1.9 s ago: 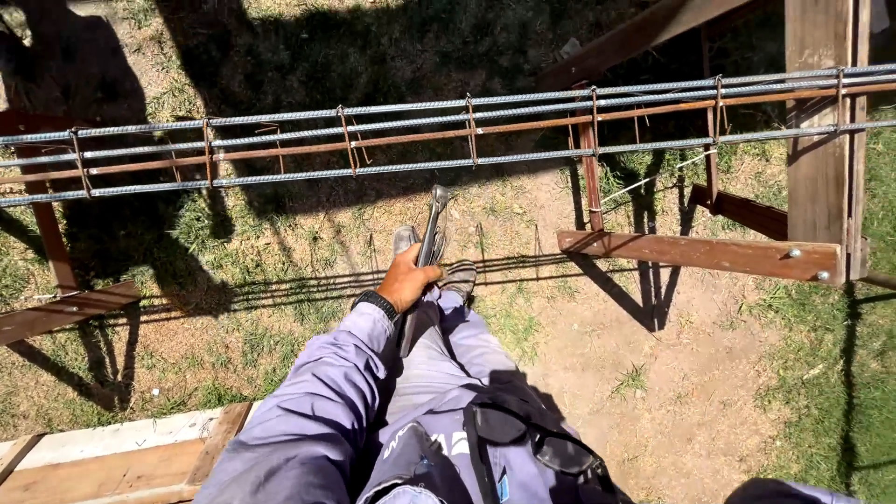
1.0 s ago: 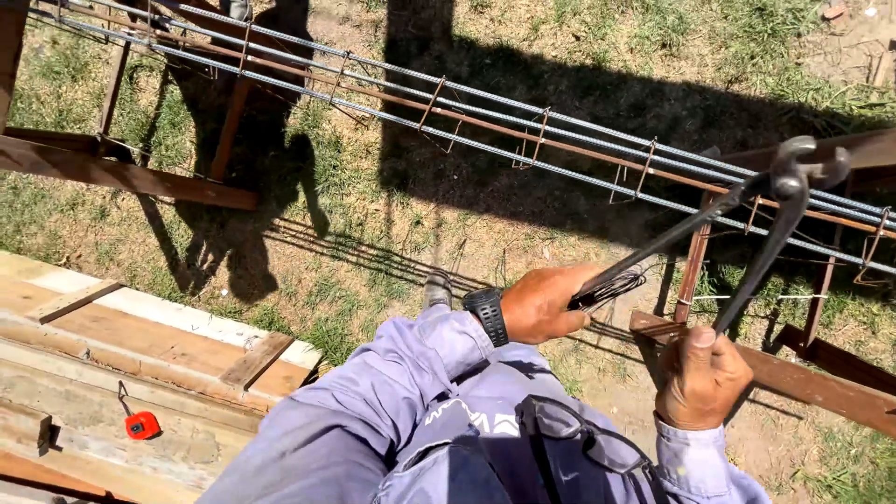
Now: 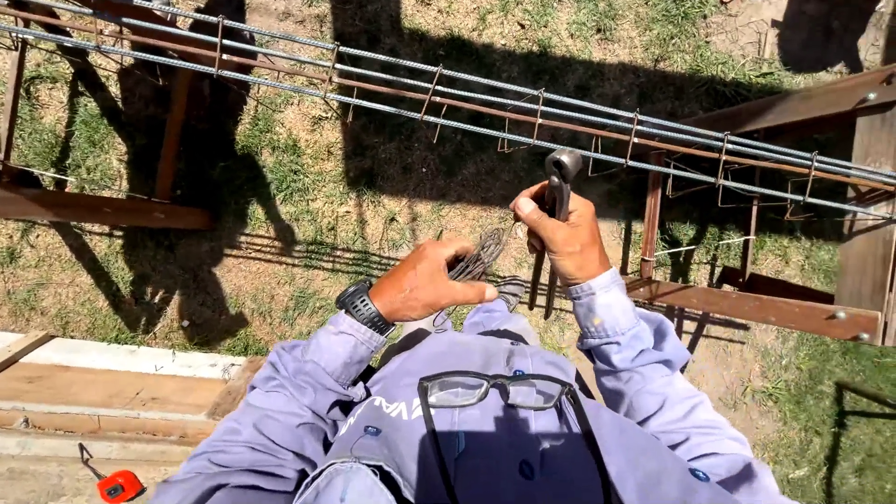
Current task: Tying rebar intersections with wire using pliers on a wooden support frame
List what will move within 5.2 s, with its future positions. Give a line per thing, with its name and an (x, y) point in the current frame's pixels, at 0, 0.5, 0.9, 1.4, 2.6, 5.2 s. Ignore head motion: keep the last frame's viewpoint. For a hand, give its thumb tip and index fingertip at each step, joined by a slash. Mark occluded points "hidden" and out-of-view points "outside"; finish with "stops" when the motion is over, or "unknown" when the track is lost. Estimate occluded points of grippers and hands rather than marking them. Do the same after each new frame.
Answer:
steel tying pliers: (553, 221) (576, 247) (632, 253) (655, 218) (622, 195) hidden
bundle of tie wire: (476, 262) (453, 276) (513, 276) (562, 238) (505, 234) hidden
left hand: (485, 280)/(476, 266) (459, 266)/(460, 226) (521, 280)/(539, 290) (595, 221)/(589, 240) (515, 231)/(488, 255) unknown
right hand: (518, 199)/(518, 200) (551, 214)/(546, 225) (633, 213)/(621, 222) (665, 172)/(651, 181) (605, 172)/(601, 180) unknown

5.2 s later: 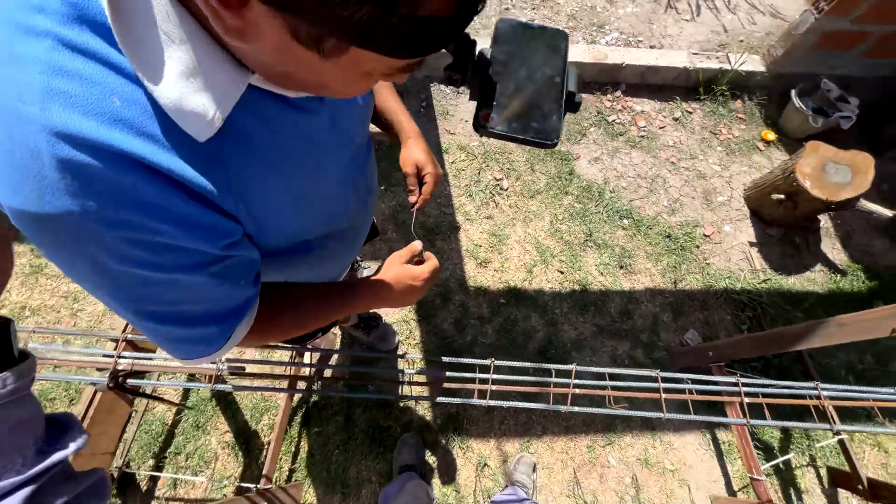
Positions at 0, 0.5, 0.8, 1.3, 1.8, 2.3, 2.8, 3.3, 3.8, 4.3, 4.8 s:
steel tying pliers: hidden hidden hidden outside outside outside (740, 488) (741, 489) (719, 441) (697, 415) (684, 434)
bundle of tie wire: hidden hidden hidden hidden outside outside (615, 476) (635, 446) (637, 432) (647, 427) (642, 433)

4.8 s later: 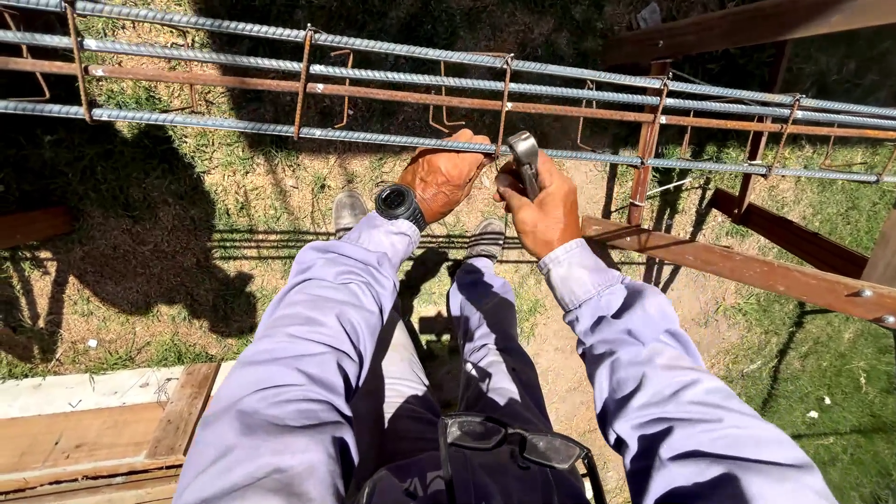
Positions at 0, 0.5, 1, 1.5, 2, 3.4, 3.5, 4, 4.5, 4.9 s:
steel tying pliers: (529, 175) (521, 175) (547, 184) (534, 194) (536, 184) (531, 184) (533, 182) (571, 286) (529, 263) (524, 260)
bundle of tie wire: (469, 168) (468, 170) (472, 171) (474, 173) (473, 168) (453, 305) (452, 305) (474, 300) (465, 297) (458, 299)
left hand: (489, 160)/(492, 157) (502, 167)/(487, 154) (499, 164)/(487, 158) (498, 162)/(487, 161) (497, 160)/(489, 153) (495, 200)/(507, 191) (496, 203)/(510, 196) (506, 200)/(516, 214) (503, 206)/(508, 224) (498, 207)/(499, 227)
right hand: (502, 184)/(507, 167) (517, 180)/(518, 171) (510, 174)/(510, 168) (522, 132)/(507, 132) (513, 128)/(508, 134) (487, 160)/(498, 153) (490, 158)/(500, 150) (572, 323)/(561, 330) (525, 312)/(527, 284) (536, 324)/(530, 296)

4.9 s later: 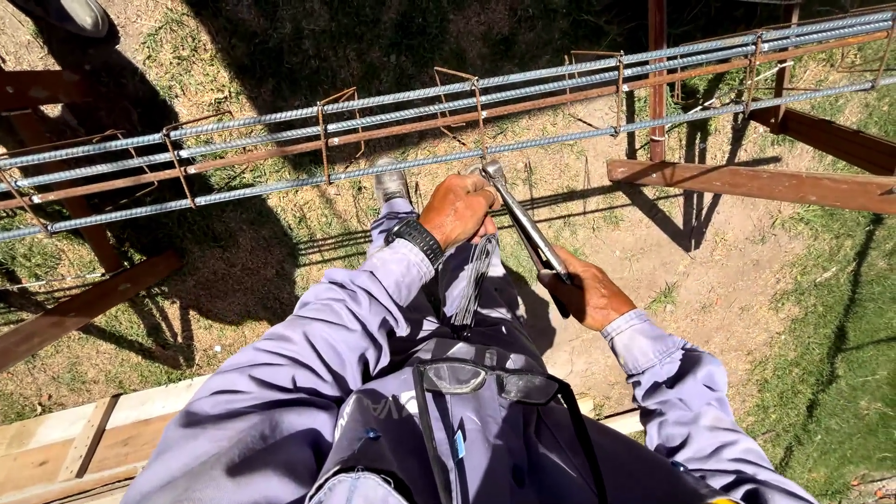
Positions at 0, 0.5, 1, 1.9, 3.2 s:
steel tying pliers: (525, 231) (510, 245) (515, 241) (504, 231) (509, 238)
bundle of tie wire: (475, 273) (494, 279) (508, 281) (499, 283) hidden
left hand: (492, 196)/(498, 209) (526, 207)/(524, 219) (532, 190)/(535, 216) (531, 196)/(482, 212) (538, 199)/(538, 223)
right hand: (542, 281)/(536, 259) (510, 271)/(512, 294) (532, 326)/(536, 314) (496, 283)/(513, 285) (504, 317)/(540, 295)

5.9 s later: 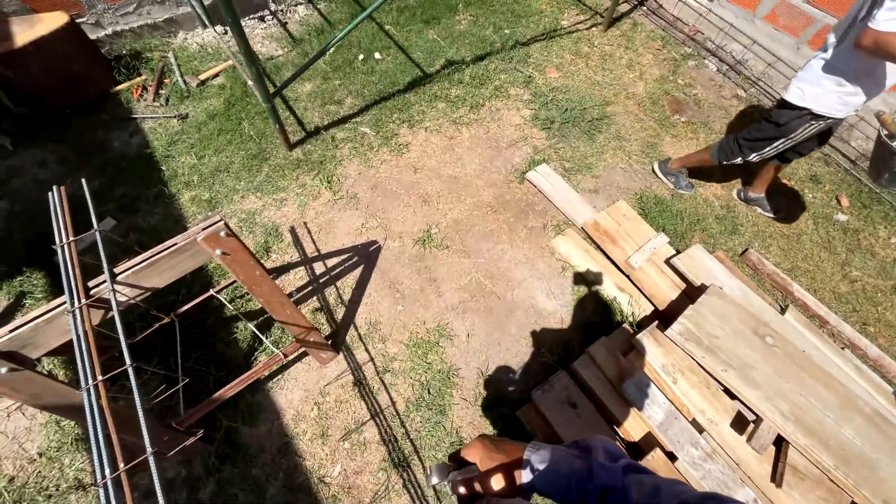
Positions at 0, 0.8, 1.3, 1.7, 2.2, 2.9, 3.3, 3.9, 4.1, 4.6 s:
steel tying pliers: (469, 479) (416, 451) outside outside outside outside outside outside outside outside
left hand: (345, 486)/(348, 491) outside outside outside outside outside outside outside outside outside
right hand: (466, 485)/(475, 478) (415, 478)/(424, 477) outside outside outside outside outside outside outside outside

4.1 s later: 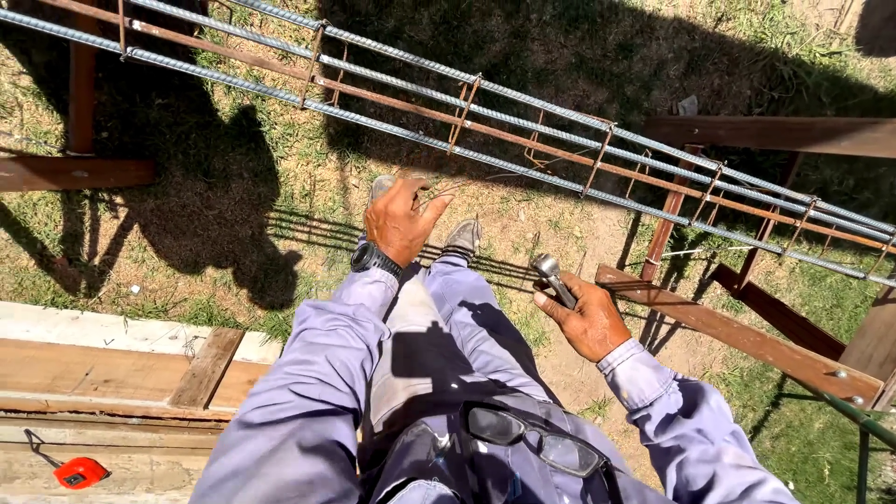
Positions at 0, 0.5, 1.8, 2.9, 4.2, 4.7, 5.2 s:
steel tying pliers: (561, 290) (545, 206) (535, 214) (514, 132) (480, 173) (491, 181) (508, 177)
bundle of tie wire: (417, 204) (411, 257) (413, 191) (417, 169) (386, 153) (377, 160) (376, 167)
left hand: (443, 193)/(426, 183) (428, 263)/(421, 247) (431, 170)/(434, 160) (448, 159)/(448, 157) (453, 155)/(457, 143) (464, 156)/(452, 150) (455, 150)/(447, 153)
right hand: (536, 295)/(542, 287) (504, 194)/(506, 202) (500, 190)/(505, 179) (479, 95)/(473, 105) (473, 181)/(474, 185) (483, 185)/(484, 175) (478, 156)/(481, 167)

